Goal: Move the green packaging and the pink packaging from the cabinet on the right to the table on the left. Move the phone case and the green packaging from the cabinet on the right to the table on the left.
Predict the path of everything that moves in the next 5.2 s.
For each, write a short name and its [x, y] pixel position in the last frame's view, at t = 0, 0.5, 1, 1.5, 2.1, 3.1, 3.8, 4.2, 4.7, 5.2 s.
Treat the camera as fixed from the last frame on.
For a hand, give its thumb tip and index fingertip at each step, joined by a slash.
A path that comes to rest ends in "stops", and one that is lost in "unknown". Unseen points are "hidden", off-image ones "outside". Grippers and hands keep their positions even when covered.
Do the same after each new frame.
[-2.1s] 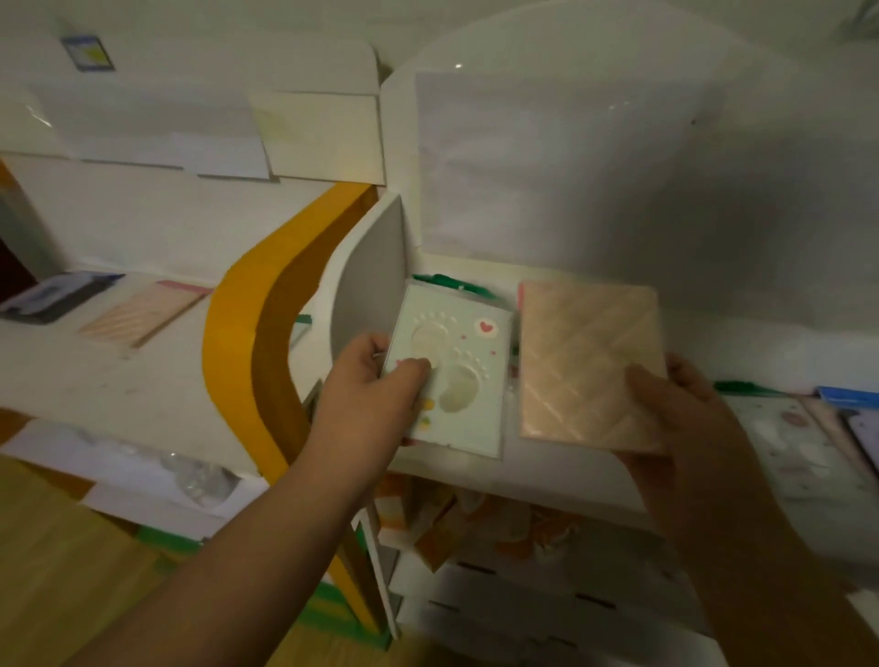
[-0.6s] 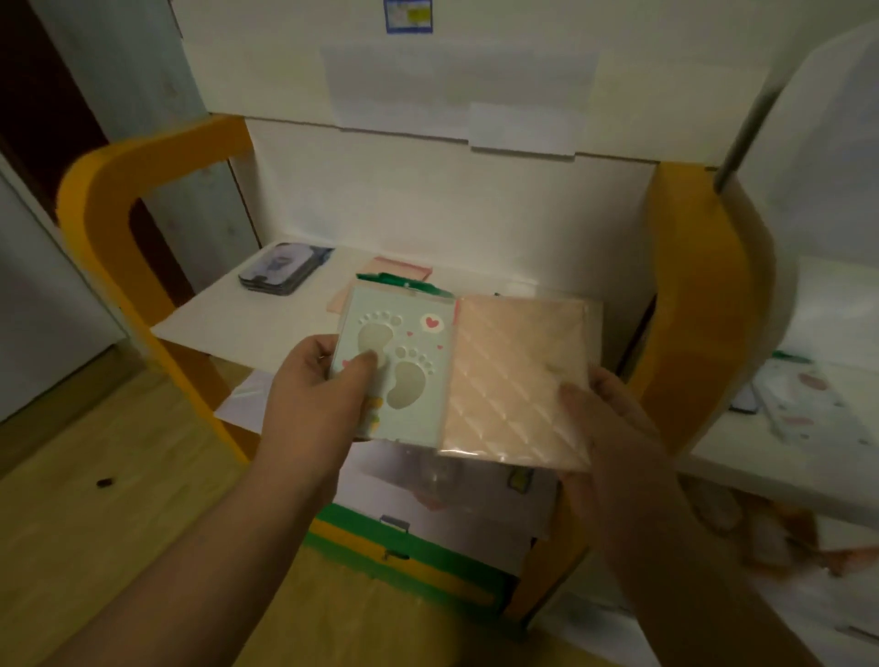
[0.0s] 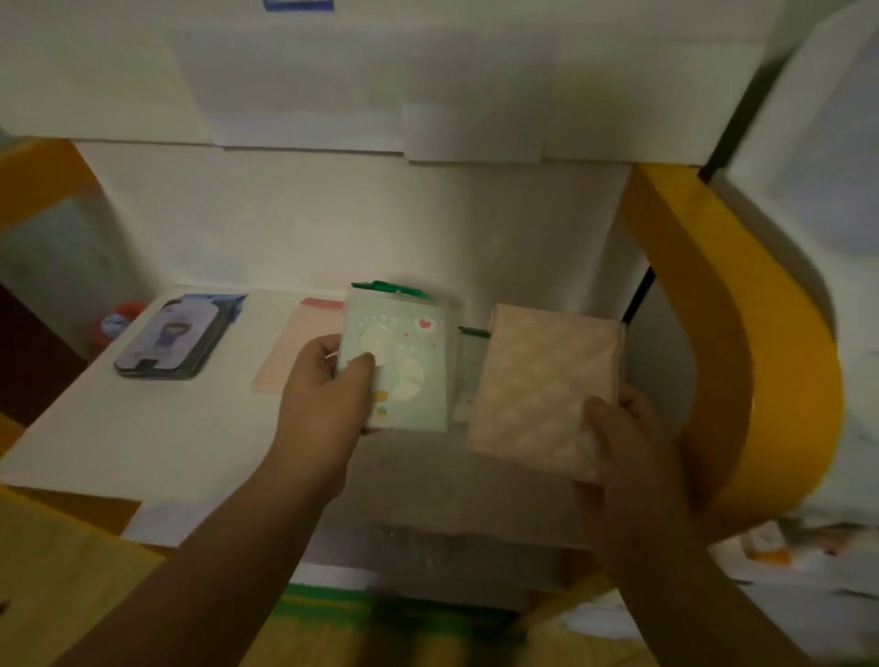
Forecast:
green footprint package with heart: [394, 359] [473, 357] [501, 378] [499, 374] stops
pink quilted package: [547, 391] [566, 411] [564, 416] [463, 366] [332, 335] [325, 340] stops
left hand: [365, 353]/[359, 341] [454, 355]/[460, 333] [478, 385]/[466, 361] [352, 346]/[368, 314] [202, 359]/[217, 326] [236, 336]/[257, 290] [492, 389]/[521, 303] outside outside outside
right hand: [583, 404]/[578, 382] [604, 429]/[604, 403] [613, 435]/[612, 406] [497, 369]/[491, 349] [349, 333]/[347, 338] [327, 345]/[358, 311] [670, 490]/[727, 421] outside outside outside

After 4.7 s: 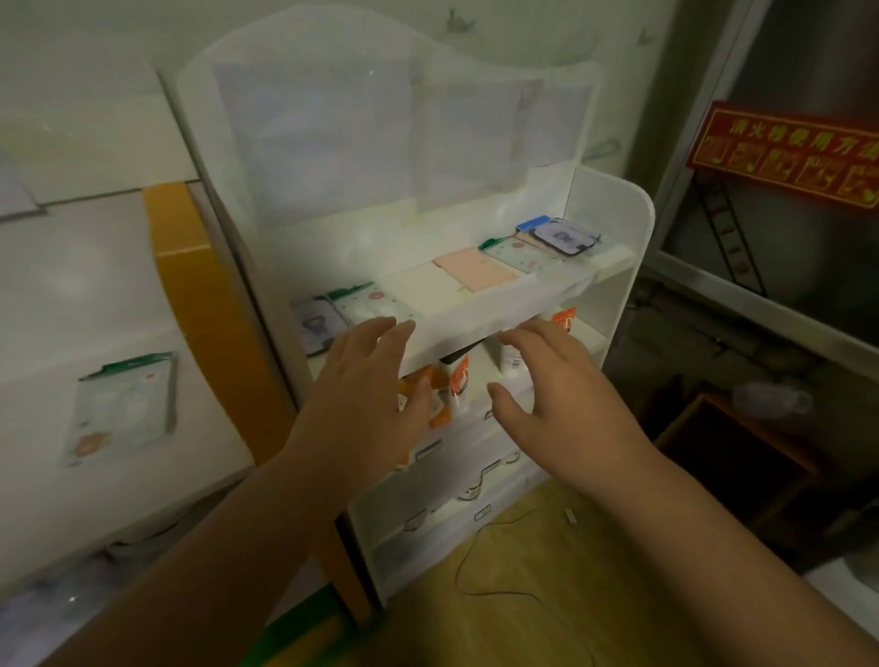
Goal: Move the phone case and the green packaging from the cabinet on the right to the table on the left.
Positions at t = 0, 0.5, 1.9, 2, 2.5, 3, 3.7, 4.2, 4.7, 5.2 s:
green BEAR footprint package: [371, 307] [371, 307] [397, 289] [399, 278] [423, 262] [433, 263] [437, 252] [415, 242] [296, 322] [80, 470]
lavender cartoon phone case: [317, 326] [317, 326] [317, 326] [317, 326] [326, 319] [342, 324] [362, 290] [335, 266] [142, 414] outside
left hand: [431, 379]/[412, 313] [412, 329]/[393, 278] [368, 310]/[331, 294] [366, 314]/[326, 298] [361, 317]/[334, 317] [374, 317]/[320, 302] [363, 269]/[359, 276] [330, 255]/[326, 252] [98, 431]/[97, 417] outside
right hand: [489, 381]/[494, 328] [450, 332]/[451, 289] [403, 275]/[394, 273] [409, 265]/[399, 262] [433, 250]/[424, 242] [444, 250]/[436, 241] [451, 238]/[440, 231] [432, 240]/[420, 235] [322, 325]/[313, 318] [113, 478]/[53, 456]

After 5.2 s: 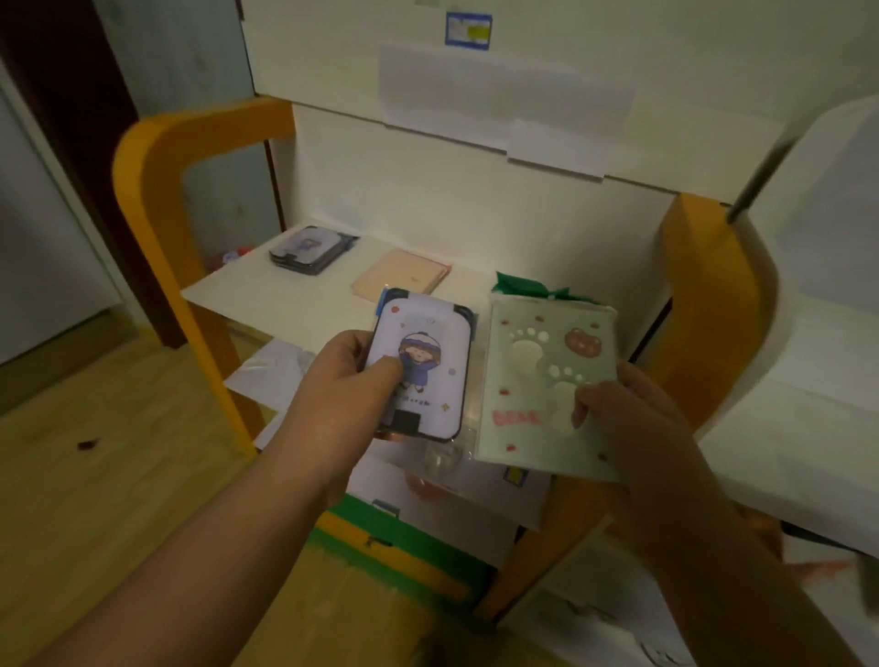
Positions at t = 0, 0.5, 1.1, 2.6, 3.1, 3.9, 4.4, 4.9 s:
green BEAR footprint package: [547, 381] [454, 287] [402, 270] [398, 277] [492, 303] [528, 345] [526, 337] [526, 337]
lavender cartoon phone case: [419, 364] [374, 274] [325, 240] [302, 248] stops
left hand: [398, 358]/[404, 348] [356, 257]/[361, 254] [312, 222]/[310, 207] [332, 233]/[341, 226] [410, 252]/[424, 248] [450, 270]/[461, 264] [446, 264]/[463, 254] [492, 275]/[512, 251]
right hand: [571, 408]/[556, 365] [472, 291]/[462, 280] [410, 260]/[405, 249] [405, 263]/[400, 256] [510, 291]/[507, 294] [548, 333]/[553, 343] [513, 306]/[539, 297] [545, 324]/[575, 304]

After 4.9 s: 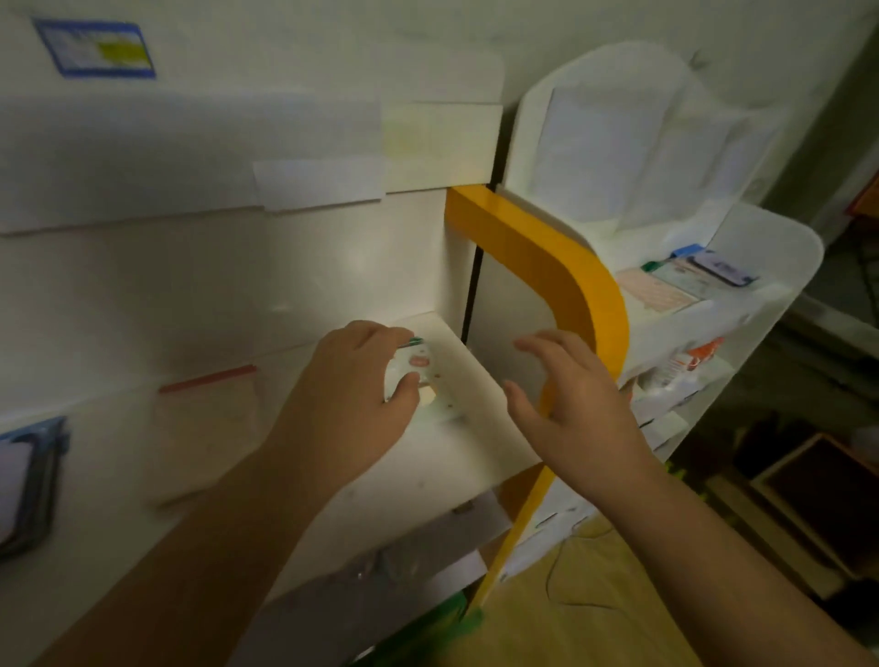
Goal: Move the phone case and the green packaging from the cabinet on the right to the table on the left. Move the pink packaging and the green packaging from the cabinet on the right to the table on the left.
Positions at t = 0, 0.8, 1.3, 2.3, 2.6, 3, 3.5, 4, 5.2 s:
green BEAR footprint package: [683, 278] [683, 278] [683, 278] [683, 278] [683, 278] [683, 278] [689, 278] [708, 256] [706, 257]
pink quilted package: [651, 290] [651, 290] [651, 290] [651, 290] [651, 290] [651, 290] [651, 290] [646, 288] [658, 271]
left hand: [416, 368]/[411, 326] outside/[837, 334] [858, 365]/[835, 313] [726, 277]/[708, 256] [709, 269]/[693, 247] [698, 273]/[682, 253] [706, 267]/[684, 249] [699, 285]/[651, 271] [679, 256]/[664, 237]
right hand: [508, 384]/[514, 345] outside outside [741, 292]/[737, 277] [706, 280]/[710, 274] [699, 289]/[702, 279] [706, 279]/[708, 246] [728, 248]/[718, 248] [730, 247]/[720, 245]

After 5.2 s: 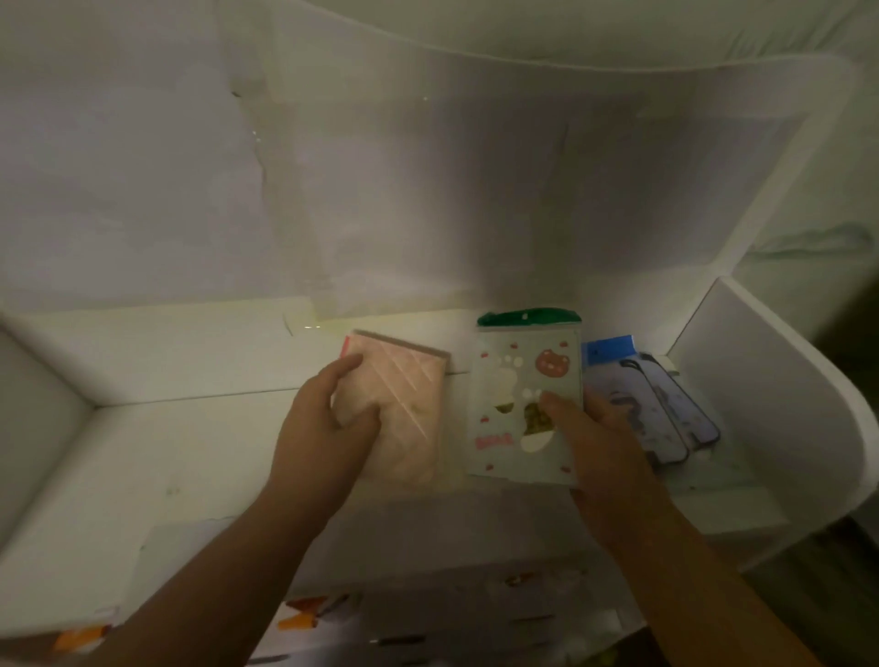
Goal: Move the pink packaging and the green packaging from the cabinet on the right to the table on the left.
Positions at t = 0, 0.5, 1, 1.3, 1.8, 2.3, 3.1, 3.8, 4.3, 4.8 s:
green BEAR footprint package: [525, 399] [457, 424] outside outside outside outside outside outside outside outside
pink quilted package: [389, 408] [283, 425] outside outside hidden outside outside outside outside outside
left hand: [374, 401]/[361, 354] [236, 425]/[181, 366] outside unknown
right hand: [540, 398]/[529, 386] [478, 420]/[475, 428] outside unknown

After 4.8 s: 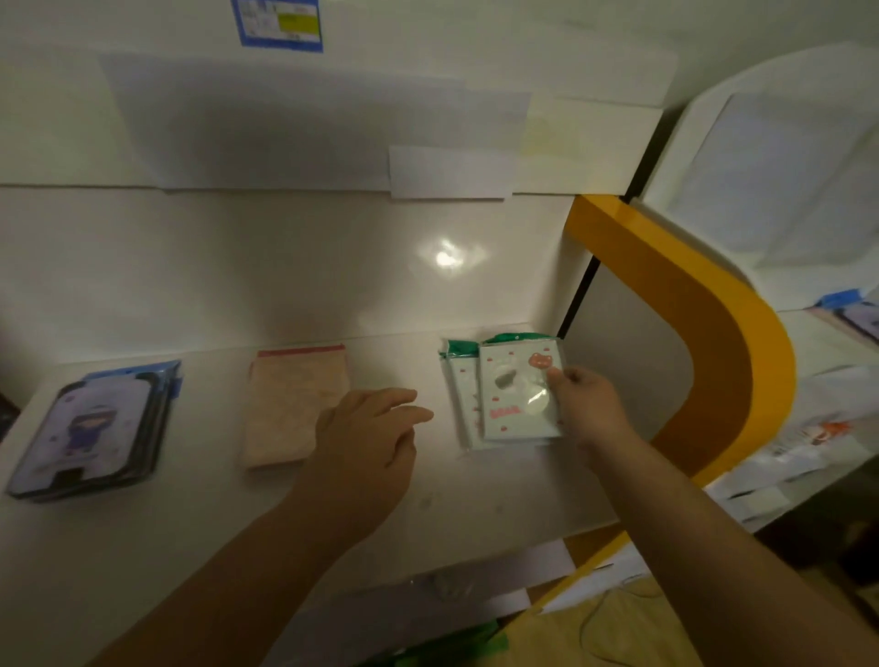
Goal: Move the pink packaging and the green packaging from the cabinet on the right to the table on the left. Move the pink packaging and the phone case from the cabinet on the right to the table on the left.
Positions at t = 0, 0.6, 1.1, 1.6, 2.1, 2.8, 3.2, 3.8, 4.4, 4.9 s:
green BEAR footprint package: [521, 388] [490, 393] [492, 398] [492, 398] [492, 398] hidden hidden hidden hidden hidden
lavender cartoon phone case: [861, 316] [861, 316] [861, 316] [861, 316] [861, 316] [861, 316] [861, 316] [861, 316] [877, 325] outside
left hand: [402, 431]/[431, 417] [397, 436]/[415, 404] [508, 417]/[511, 365] outside outside outside outside outside outside outside/[871, 307]
right hand: [549, 368]/[540, 379] [528, 360]/[530, 381] [591, 424]/[589, 391] outside outside outside outside outside outside outside

